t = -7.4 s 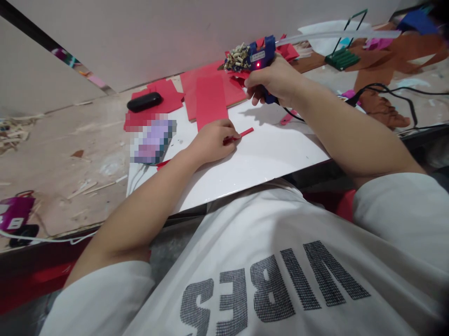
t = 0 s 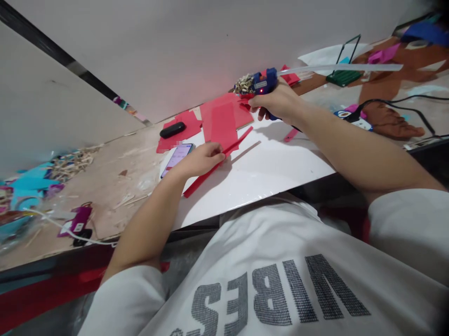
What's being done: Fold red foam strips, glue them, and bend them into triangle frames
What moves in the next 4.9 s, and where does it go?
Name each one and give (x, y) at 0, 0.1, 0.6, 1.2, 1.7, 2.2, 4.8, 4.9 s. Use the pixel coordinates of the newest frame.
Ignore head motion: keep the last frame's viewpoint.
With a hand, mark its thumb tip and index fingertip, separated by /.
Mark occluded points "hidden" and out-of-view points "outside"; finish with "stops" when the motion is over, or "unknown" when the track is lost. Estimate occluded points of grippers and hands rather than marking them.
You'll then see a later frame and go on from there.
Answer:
long folded red foam strip: (220, 159) (215, 149) (211, 150) (214, 155) (215, 155) (215, 155) (229, 151) (232, 161)
blue hot glue gun: (260, 85) (261, 85) (249, 109) (248, 116) (248, 116) (247, 122) hidden hidden
left hand: (223, 156)/(221, 159) (218, 148)/(216, 149) (215, 141)/(217, 140) (220, 144)/(222, 143) (223, 145)/(223, 144) (222, 147)/(221, 144) (224, 154)/(233, 150) (226, 164)/(237, 158)
right hand: (246, 106)/(253, 103) (247, 105)/(252, 104) (241, 125)/(245, 125) (246, 127)/(248, 130) (250, 131)/(250, 127) (249, 134)/(250, 130) unknown

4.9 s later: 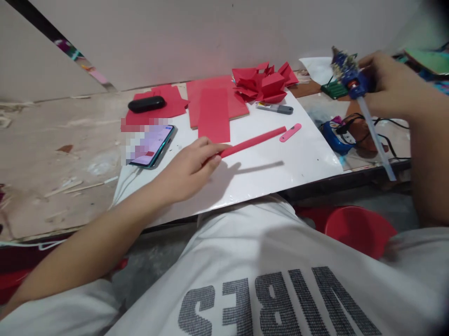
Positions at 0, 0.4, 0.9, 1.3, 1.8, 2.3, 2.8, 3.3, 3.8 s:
long folded red foam strip: (224, 153) (222, 186) (227, 188) (228, 187) (248, 183) (251, 191) (254, 195) (254, 198) (207, 202)
left hand: (218, 156)/(229, 151) (213, 186)/(226, 177) (220, 189)/(224, 191) (220, 188)/(224, 193) (242, 190)/(243, 190) (247, 193)/(242, 200) (241, 199)/(244, 203) (240, 200)/(242, 206) (233, 182)/(222, 189)

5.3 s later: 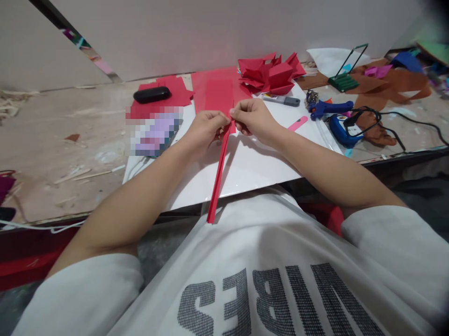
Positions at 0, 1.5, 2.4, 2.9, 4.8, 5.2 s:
long folded red foam strip: (220, 168) (217, 173) (211, 169) (218, 147) (218, 126) (208, 120)
blue hot glue gun: (323, 108) (323, 108) (323, 108) (323, 108) hidden (242, 80)
left hand: (231, 119)/(223, 125) (233, 124)/(229, 131) (233, 121)/(228, 127) (236, 122)/(231, 130) (210, 85)/(211, 101) (194, 81)/(198, 94)
right hand: (223, 110)/(237, 116) (224, 107)/(240, 116) (230, 106)/(242, 115) (244, 89)/(255, 99) unknown

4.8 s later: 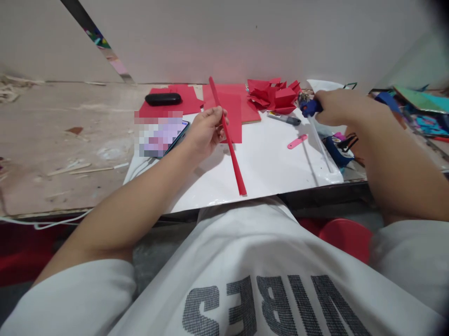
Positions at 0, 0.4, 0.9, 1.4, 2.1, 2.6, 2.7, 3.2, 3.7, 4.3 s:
long folded red foam strip: (227, 135) (218, 129) (213, 135) (214, 137) (217, 139) (210, 137) (211, 140) (210, 143) (207, 153) (208, 153)
blue hot glue gun: hidden (262, 103) (253, 120) (252, 125) (251, 122) (249, 123) (249, 123) (247, 127) (241, 135) (239, 140)
left hand: (226, 100)/(224, 114) (212, 95)/(213, 106) (215, 96)/(214, 109) (217, 101)/(215, 111) (221, 105)/(213, 116) (221, 106)/(212, 118) (219, 108)/(212, 118) (215, 89)/(218, 115) (215, 85)/(213, 117) (204, 80)/(210, 116)

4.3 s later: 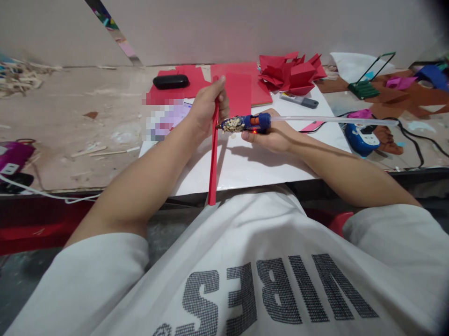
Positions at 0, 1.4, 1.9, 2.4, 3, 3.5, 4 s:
long folded red foam strip: (215, 138) (215, 135) (216, 133) (215, 132) (214, 129) (213, 126) (211, 122)
blue hot glue gun: (248, 123) (248, 142) (248, 149) (251, 149) (251, 158) (250, 166) (252, 168)
left hand: (210, 53)/(216, 97) (222, 70)/(214, 96) (217, 72)/(207, 93) (214, 67)/(205, 91) (214, 69)/(205, 91) (210, 68)/(202, 90) (205, 67)/(199, 88)
right hand: (235, 135)/(253, 137) (241, 158)/(254, 150) (245, 170)/(253, 159) (247, 166)/(251, 155) unknown

